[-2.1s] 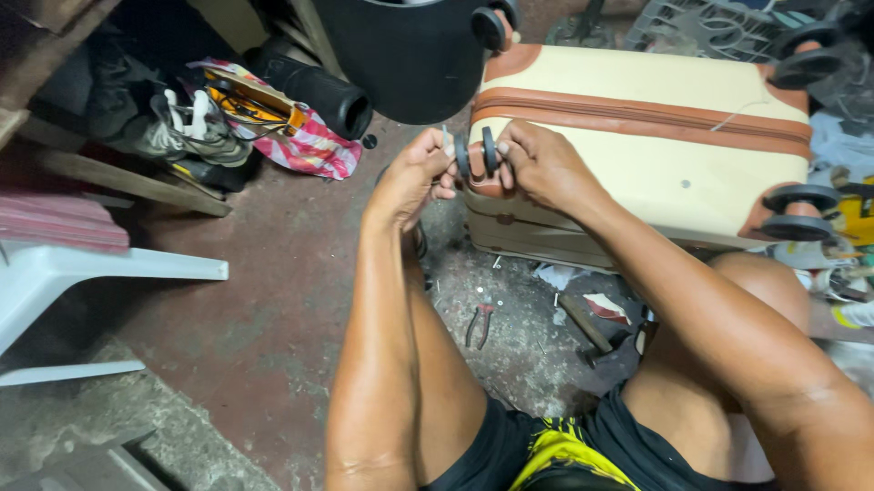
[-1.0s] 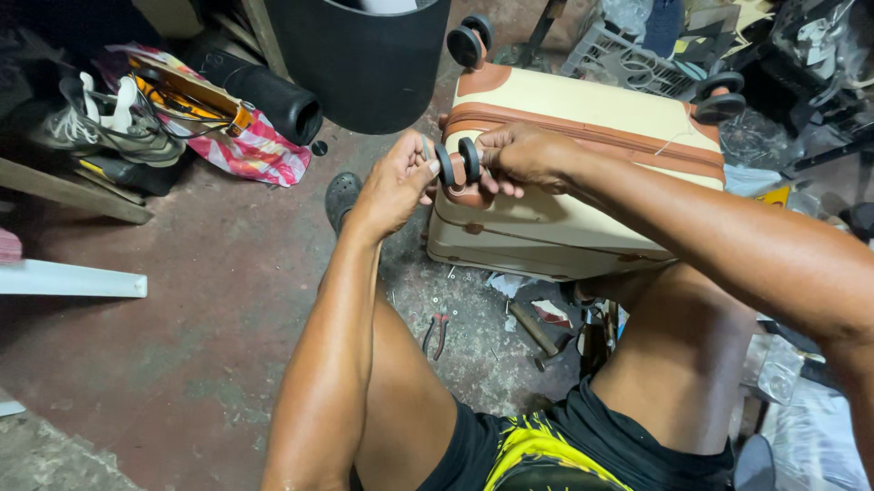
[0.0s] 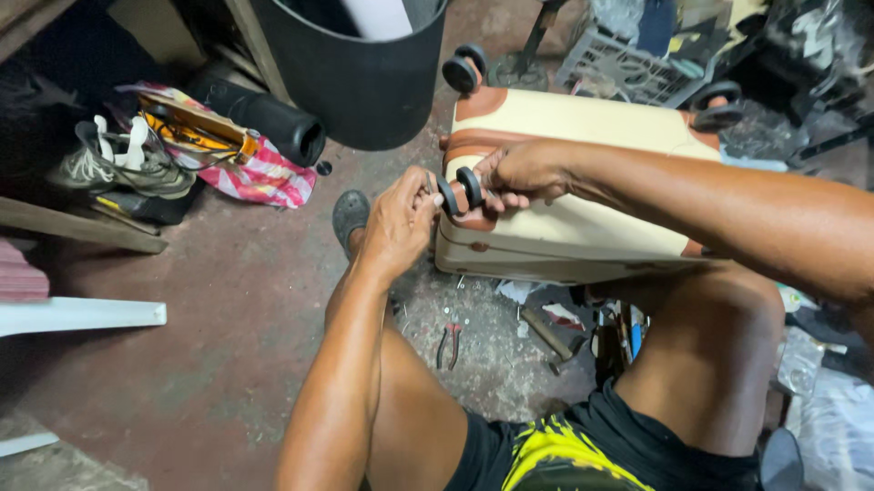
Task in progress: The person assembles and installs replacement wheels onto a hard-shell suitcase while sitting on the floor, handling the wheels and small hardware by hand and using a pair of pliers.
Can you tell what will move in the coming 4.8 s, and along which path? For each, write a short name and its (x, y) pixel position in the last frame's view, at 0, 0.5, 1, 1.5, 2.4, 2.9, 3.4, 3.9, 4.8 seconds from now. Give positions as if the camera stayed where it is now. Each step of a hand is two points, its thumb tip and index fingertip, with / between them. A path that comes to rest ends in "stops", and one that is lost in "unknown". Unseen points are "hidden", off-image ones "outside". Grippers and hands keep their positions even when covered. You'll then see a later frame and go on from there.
black double caster wheel: (457, 192) (464, 186) (467, 191) (473, 206) (465, 203) (470, 199) (459, 203) (471, 187) (471, 187)
metal axle bolt: (433, 194) (437, 162) (422, 151) (401, 171) hidden hidden hidden hidden hidden
left hand: (433, 202)/(427, 195) (438, 160)/(434, 173) (424, 153)/(436, 172) (399, 174)/(409, 166) (427, 181)/(446, 196) (467, 229)/(442, 207) (415, 207)/(427, 205) (426, 202)/(435, 199) (424, 194)/(426, 196)
right hand: (471, 191)/(474, 211) (495, 184)/(488, 200) (512, 185)/(507, 128) (513, 225)/(492, 173) (513, 227)/(499, 166) (510, 226)/(500, 166) (519, 230)/(498, 179) (543, 232)/(533, 173) (536, 241)/(531, 181)

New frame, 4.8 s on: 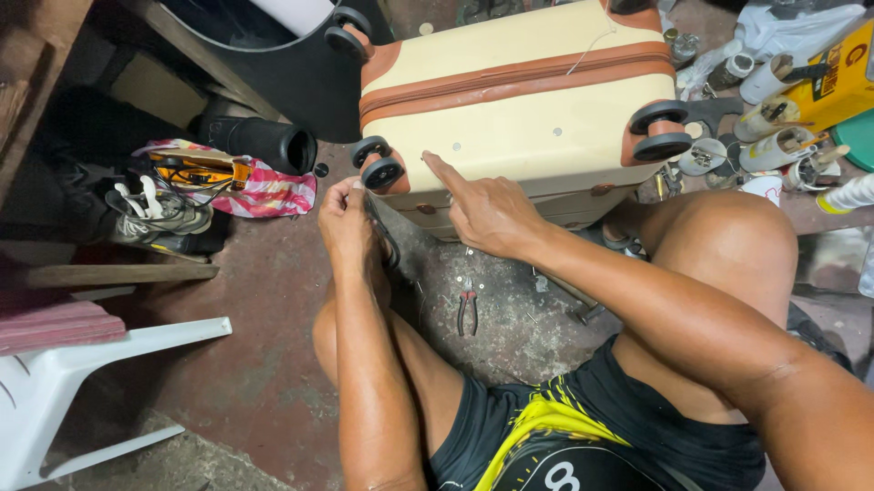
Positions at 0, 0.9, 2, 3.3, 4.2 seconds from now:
black double caster wheel: (376, 164) (356, 154) (352, 168) stops
metal axle bolt: hidden hidden (382, 184) (376, 186) (362, 197)
left hand: (355, 181)/(362, 181) (315, 183)/(331, 166) (369, 192)/(371, 184) (371, 197)/(367, 188) (341, 182)/(343, 178)
right hand: (456, 203)/(430, 143) (399, 147)/(400, 149) (398, 174)/(379, 166) (393, 182)/(385, 179) (383, 170)/(385, 170)

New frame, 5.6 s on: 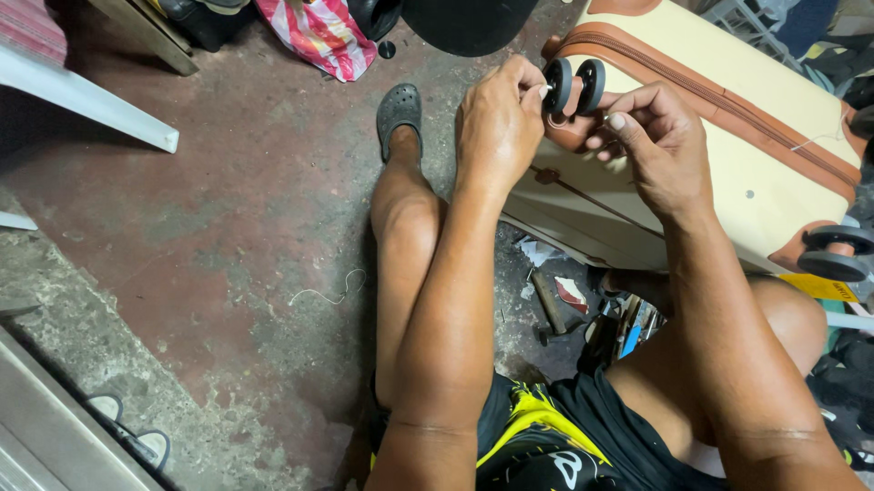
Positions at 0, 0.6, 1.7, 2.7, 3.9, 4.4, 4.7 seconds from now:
black double caster wheel: (574, 86) (570, 85) (575, 85) (583, 95) (618, 96) (603, 98) (598, 104)
left hand: (544, 87)/(535, 87) (537, 93)/(533, 95) (542, 89)/(541, 81) (550, 87)/(553, 83) (573, 93)/(573, 98) (559, 100)/(559, 106) (559, 107)/(556, 109)
right hand: (613, 115)/(611, 111) (614, 115)/(612, 110) (615, 114)/(612, 110) (630, 104)/(628, 107) (645, 113)/(653, 113) (634, 97)/(638, 110) (628, 95)/(630, 116)

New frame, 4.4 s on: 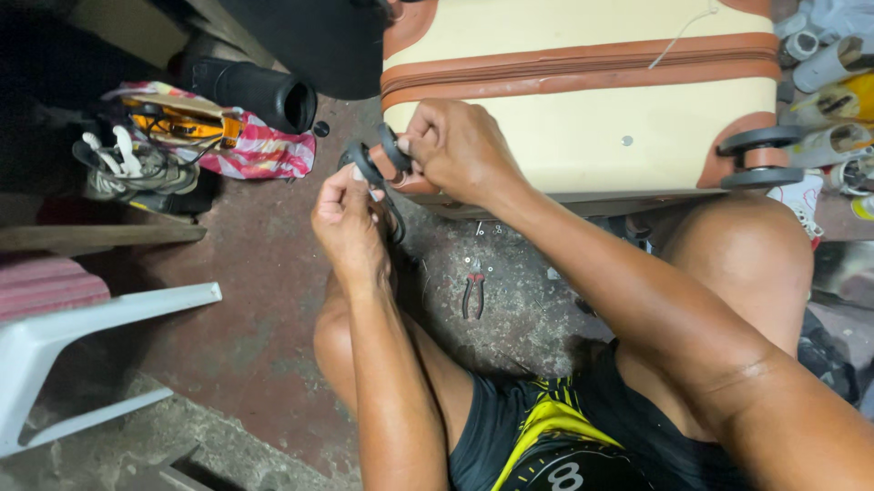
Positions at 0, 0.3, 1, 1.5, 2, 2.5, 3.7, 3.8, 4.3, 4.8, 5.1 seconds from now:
black double caster wheel: (380, 157) (380, 164) (386, 166) (386, 172) (390, 176) (392, 183) (391, 188) (394, 179) (403, 163) (393, 151) (410, 169)
metal axle bolt: hidden hidden (372, 186) (367, 187) (360, 195) (369, 205) (375, 197) (376, 196) (387, 184) (391, 208) (393, 220)
left hand: (357, 171)/(365, 171) (360, 177)/(364, 176) (374, 186)/(379, 177) (370, 201)/(370, 186) (361, 203)/(360, 188) (378, 216)/(361, 197) (376, 222)/(366, 204) (384, 209)/(374, 206) (388, 191)/(398, 186) (378, 178)/(383, 182) (371, 216)/(390, 215)
right hand: (406, 139)/(419, 146) (401, 140)/(416, 155) (410, 140)/(417, 164) (422, 145)/(435, 175) (440, 148)/(445, 171) (440, 160)/(447, 189) (431, 155)/(446, 194) (431, 159)/(439, 190) (435, 156)/(438, 192) (436, 130)/(431, 177) (441, 179)/(438, 203)

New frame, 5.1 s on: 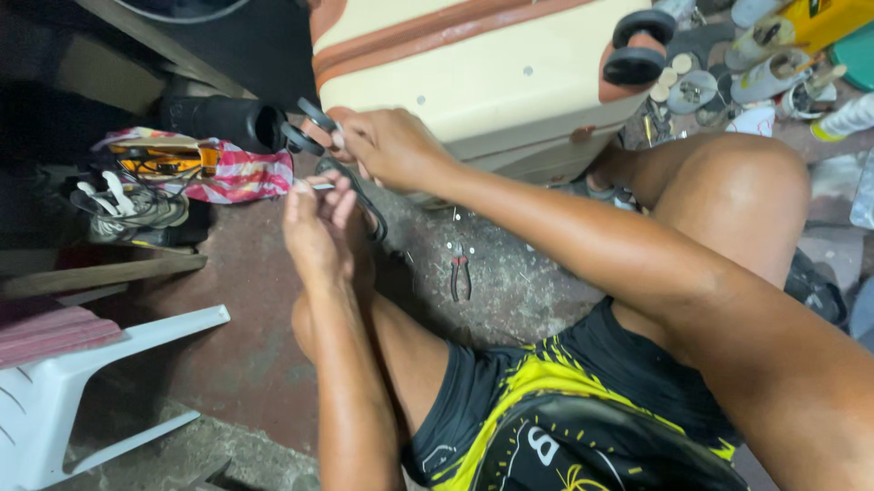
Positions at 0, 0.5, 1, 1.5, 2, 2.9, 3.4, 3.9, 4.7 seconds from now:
cream hard-shell suitcase with brown trim: (485, 75) (485, 75) (485, 75) (485, 75) (485, 75) (485, 75) (483, 62) (467, 66) (457, 61)
metal axle bolt: (322, 187) (398, 199) (487, 231) (523, 217) hidden hidden hidden hidden hidden
left hand: (299, 186)/(319, 182) (391, 202)/(403, 186) (207, 321)/(212, 305) (345, 241)/(348, 243) (402, 196)/(404, 198) (376, 352)/(380, 347) (393, 351)/(395, 347) (390, 358)/(391, 354) (399, 361)/(395, 361)
right hand: (338, 131)/(347, 156) (408, 207)/(412, 217) (492, 235)/(503, 234) (511, 246)/(519, 237) (525, 259)/(530, 258) (398, 246)/(392, 231) (446, 113)/(450, 8) (456, 85)/outside (441, 55)/outside

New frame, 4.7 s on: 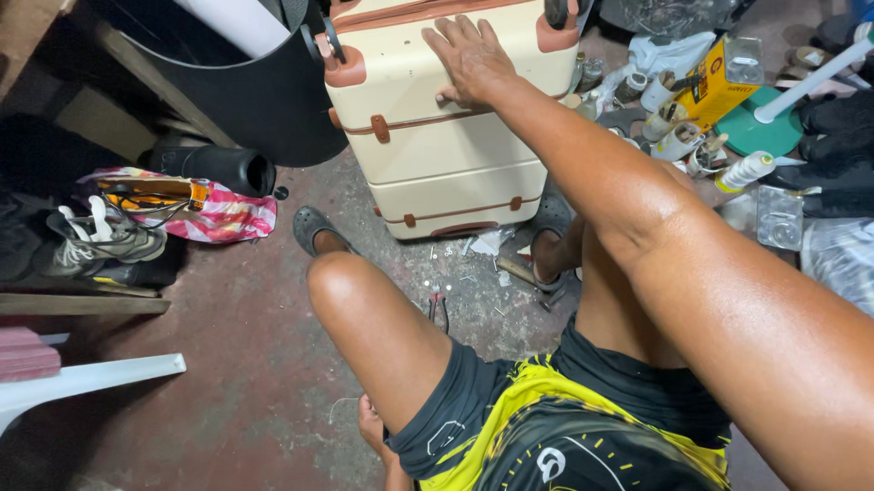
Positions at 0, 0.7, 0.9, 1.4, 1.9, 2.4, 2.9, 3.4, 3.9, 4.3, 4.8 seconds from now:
cream hard-shell suitcase with brown trim: (451, 116) (449, 118) (442, 116) (436, 104) (451, 100) (445, 70) (393, 86) (392, 91) (392, 96) (431, 58) (442, 61)
small round black wheel cap: (281, 192) (281, 192) (281, 192) (281, 192) (281, 192) (281, 192) (281, 192) (277, 182) (262, 174) (245, 166) (314, 106)
left hand: (389, 386)/(385, 388) (394, 378)/(395, 376) (394, 384)/(398, 382) (404, 382)/(406, 376) (394, 377)/(398, 372) (242, 298)/(247, 301) (265, 194)/(260, 187) (282, 179)/(276, 164) (267, 183)/(262, 184) (253, 145)/(245, 134) (316, 77)/(288, 52)
right hand: (441, 99)/(428, 25) (458, 81)/(412, 32) (464, 86)/(410, 38) (448, 68)/(427, 34) (436, 80)/(436, 30) (418, 88)/(415, 25) (408, 82)/(406, 25) unknown

